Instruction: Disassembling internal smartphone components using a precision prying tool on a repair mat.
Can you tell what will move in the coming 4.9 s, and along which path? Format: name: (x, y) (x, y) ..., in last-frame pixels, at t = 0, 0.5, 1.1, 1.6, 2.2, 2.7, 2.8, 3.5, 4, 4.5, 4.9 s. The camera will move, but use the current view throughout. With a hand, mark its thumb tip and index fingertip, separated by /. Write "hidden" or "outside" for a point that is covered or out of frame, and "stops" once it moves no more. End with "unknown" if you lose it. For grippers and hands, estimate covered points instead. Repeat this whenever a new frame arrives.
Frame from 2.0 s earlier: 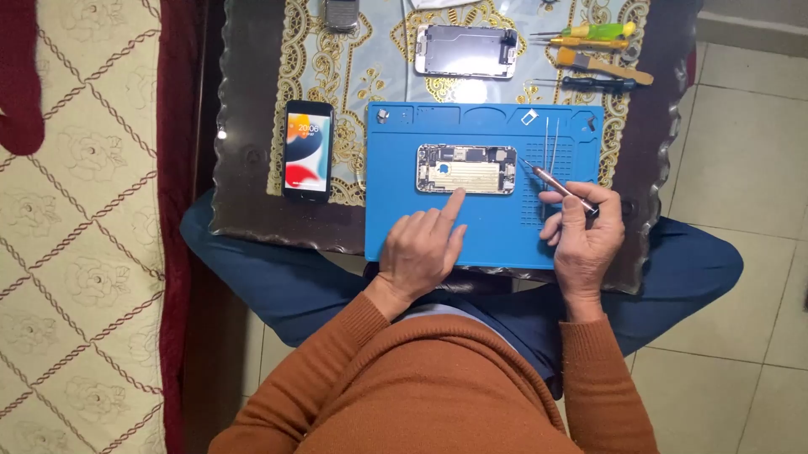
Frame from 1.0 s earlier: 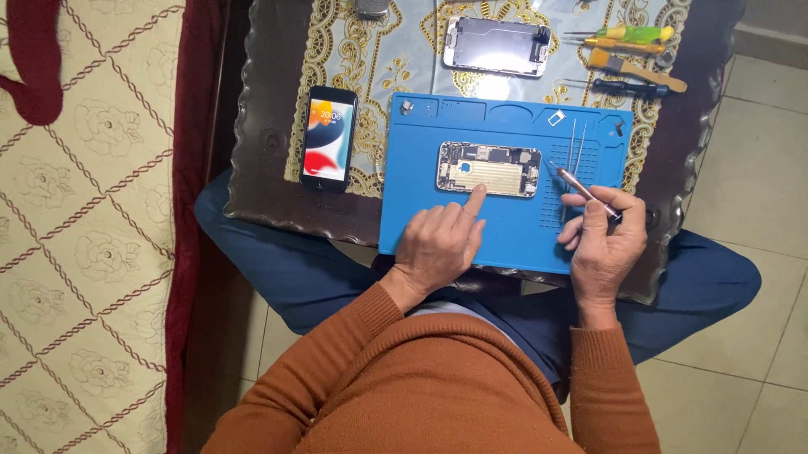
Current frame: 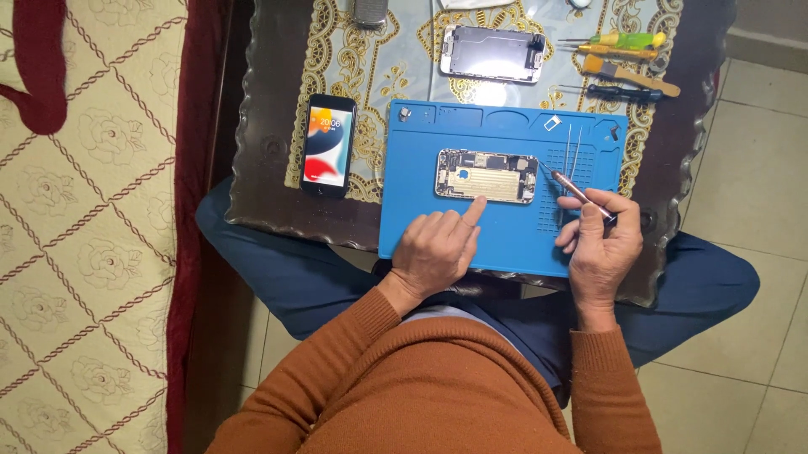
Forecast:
metallic precision screwdriver: (577, 193) (577, 191) (576, 190) (575, 191) (577, 190) (578, 166) (551, 153) (501, 121) stops
left hand: (474, 227)/(486, 193) (474, 227)/(488, 196) (474, 225)/(485, 201) (473, 225)/(485, 201) (473, 227)/(485, 201) (472, 227)/(485, 205) stops
right hand: (592, 201)/(588, 195) (591, 198)/(586, 191) (590, 198)/(585, 192) (591, 198)/(584, 192) (593, 199)/(587, 193) (593, 173)/(588, 167) (568, 156)/(562, 150) (517, 125)/(512, 119) stops

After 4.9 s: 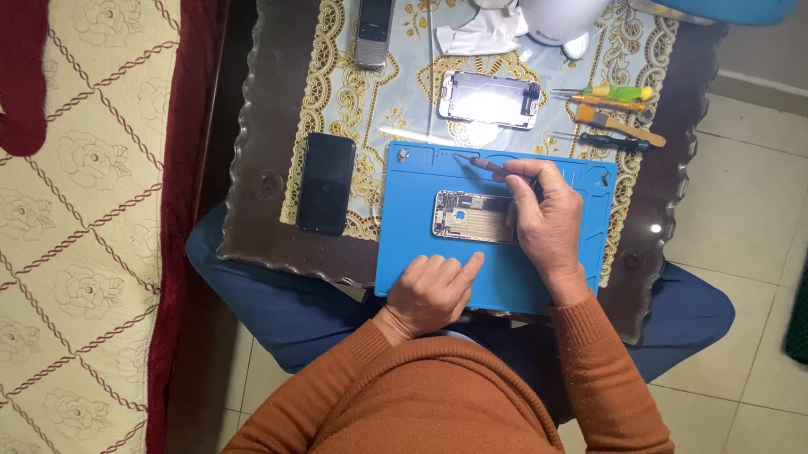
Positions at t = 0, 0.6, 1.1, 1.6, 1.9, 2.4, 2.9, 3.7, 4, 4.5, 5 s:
metallic precision screwdriver: (496, 169) (519, 204) (502, 231) (496, 234) (497, 237) (496, 238) (495, 239) (496, 239) (503, 243) (561, 228) (554, 224)
left hand: (468, 272)/(483, 251) (440, 226)/(446, 230) (435, 211)/(449, 212) (438, 212)/(446, 217) (434, 212)/(442, 218) (439, 215)/(447, 224) (441, 215)/(449, 226) (442, 217)/(450, 227) (439, 219)/(452, 229) (466, 254)/(475, 231) (464, 256)/(475, 227)
right hand: (513, 177)/(508, 169) (540, 213)/(534, 203) (528, 243)/(521, 233) (520, 246)/(513, 238) (519, 250)/(512, 240) (517, 249)/(508, 242) (516, 251)/(508, 243) (516, 250)/(508, 245) (522, 250)/(514, 244) (571, 227)/(567, 226) (556, 221)/(556, 221)

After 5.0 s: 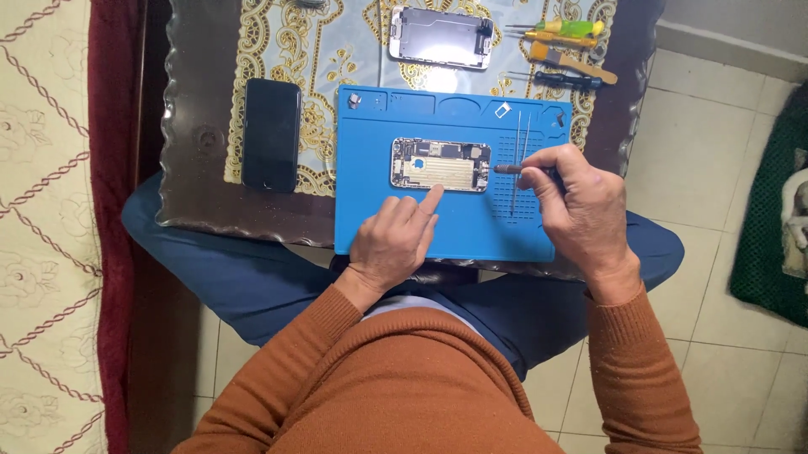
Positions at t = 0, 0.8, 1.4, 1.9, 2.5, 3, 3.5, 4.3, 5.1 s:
metallic precision screwdriver: (519, 169) (514, 171) (513, 171) (513, 171) (516, 172) (494, 185) (492, 186) (488, 192) (487, 193)
left hand: (431, 212)/(441, 181) (432, 214)/(443, 182) (433, 216)/(443, 183) (432, 216)/(442, 183) (435, 198)/(437, 189) (428, 177)/(442, 180) stops
right hand: (521, 166)/(521, 166) (520, 166)/(519, 168) (521, 167)/(518, 167) (520, 166)/(519, 168) (530, 168)/(525, 168) (520, 183)/(514, 183) (518, 185)/(514, 185) (512, 191)/(507, 190) (507, 193)/(505, 192)

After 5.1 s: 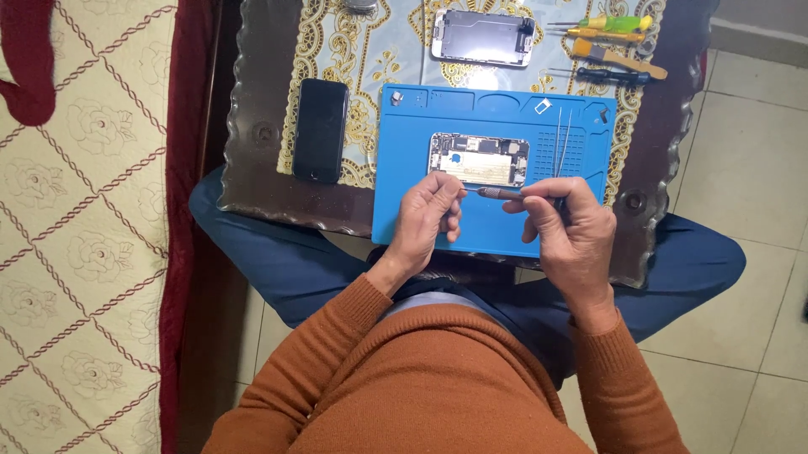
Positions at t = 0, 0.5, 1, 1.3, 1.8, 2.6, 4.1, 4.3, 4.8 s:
metallic precision screwdriver: (509, 194) (508, 198) (515, 193) (546, 174) (541, 172) (537, 171) (536, 171) (534, 178) (526, 174)
left hand: (454, 180)/(464, 192) (454, 178)/(464, 192) (451, 183)/(466, 191) (459, 205)/(469, 187) stops
right hand: (526, 194)/(524, 194) (520, 199)/(519, 197) (529, 195)/(528, 193) (554, 175)/(556, 175) (545, 172)/(545, 174) (542, 172)/(543, 174) (542, 167)/(556, 169) (537, 184)/(547, 177) (534, 176)/(535, 177)

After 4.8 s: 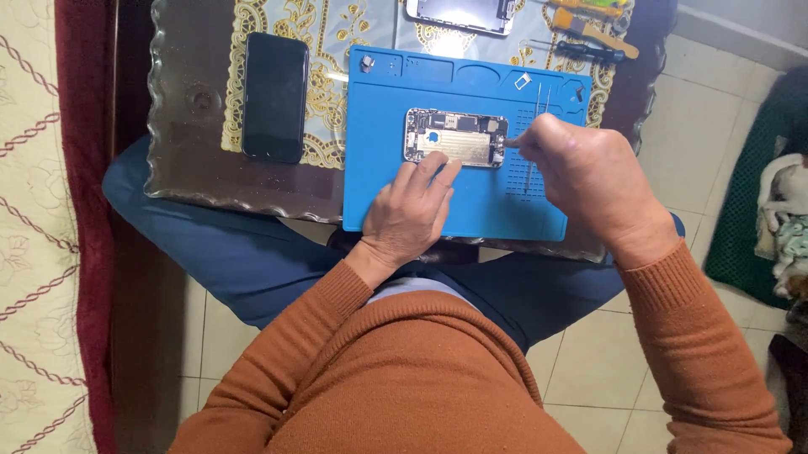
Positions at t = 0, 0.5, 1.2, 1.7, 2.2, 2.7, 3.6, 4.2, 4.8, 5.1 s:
metallic precision screwdriver: (521, 145) (524, 142) (526, 141) (527, 141) (528, 143) (528, 143) (527, 141) (526, 140) (503, 150) (502, 152)
left hand: (448, 184)/(460, 155) (449, 185)/(462, 157) (450, 184)/(462, 156) (450, 184)/(462, 157) (450, 185)/(462, 158) (449, 184)/(461, 157) (447, 182)/(464, 157) (446, 182)/(463, 156) (444, 154)/(454, 134) (450, 154)/(462, 135)
right hand: (529, 147)/(531, 149) (535, 145)/(541, 136) (541, 136)/(553, 135) (537, 136)/(554, 137) (542, 138)/(559, 144) (536, 140)/(553, 141) (533, 137)/(550, 140) (531, 136)/(542, 143) (506, 157)/(506, 150) (506, 158)/(504, 153)

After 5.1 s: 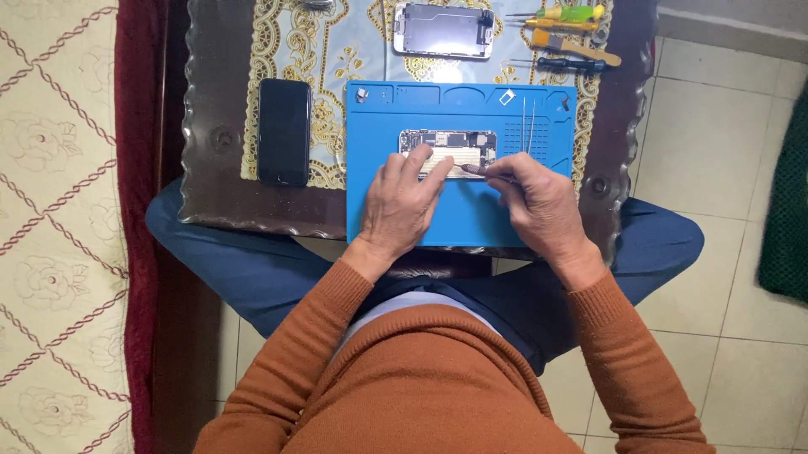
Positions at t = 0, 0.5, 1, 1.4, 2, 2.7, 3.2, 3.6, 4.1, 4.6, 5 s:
metallic precision screwdriver: (487, 173) (518, 149) (512, 148) (510, 147) (504, 144) stops
left hand: (440, 177)/(450, 160) (437, 179)/(446, 155) (453, 167)/(460, 143) (461, 172)/(462, 136) (466, 179)/(467, 141) stops
right hand: (492, 178)/(489, 173) (515, 143)/(521, 145) (514, 142)/(515, 146) (512, 142)/(514, 144) (501, 137)/(515, 140) (499, 141)/(509, 130) (504, 128)/(502, 124) (505, 133)/(499, 117) (503, 130)/(504, 113) (504, 137)/(500, 118) (505, 137)/(502, 117)

